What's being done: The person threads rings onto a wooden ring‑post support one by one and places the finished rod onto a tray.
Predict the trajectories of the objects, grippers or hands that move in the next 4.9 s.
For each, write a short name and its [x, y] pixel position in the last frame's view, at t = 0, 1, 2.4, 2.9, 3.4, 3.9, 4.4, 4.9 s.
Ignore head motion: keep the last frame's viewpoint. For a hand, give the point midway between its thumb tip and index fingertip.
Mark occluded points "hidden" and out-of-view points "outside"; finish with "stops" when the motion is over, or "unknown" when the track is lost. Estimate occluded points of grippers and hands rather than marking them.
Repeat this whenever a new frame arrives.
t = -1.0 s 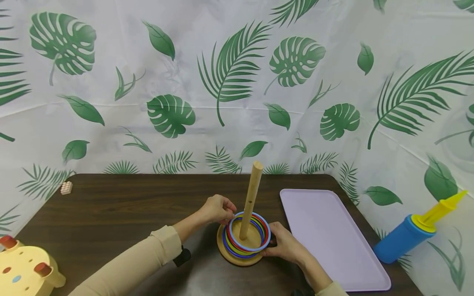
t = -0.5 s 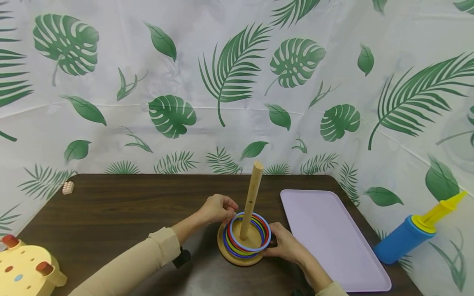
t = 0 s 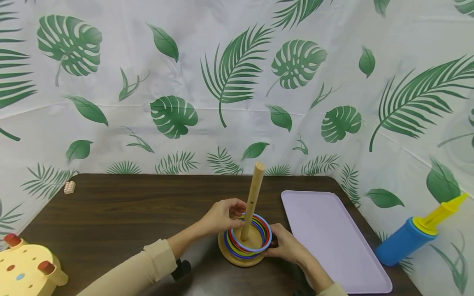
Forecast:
wooden ring post with colored rings: [246, 231] [246, 231] [246, 231] [246, 231] [237, 220] [231, 212] stops
lavender plastic tray: [332, 238] [332, 238] [331, 238] [320, 238] [310, 237] [271, 231] [247, 231] [234, 232]
left hand: [248, 217] [253, 220] [254, 220] [254, 220] [246, 207] [238, 200] stops
right hand: [263, 244] [321, 226] [353, 217] unknown

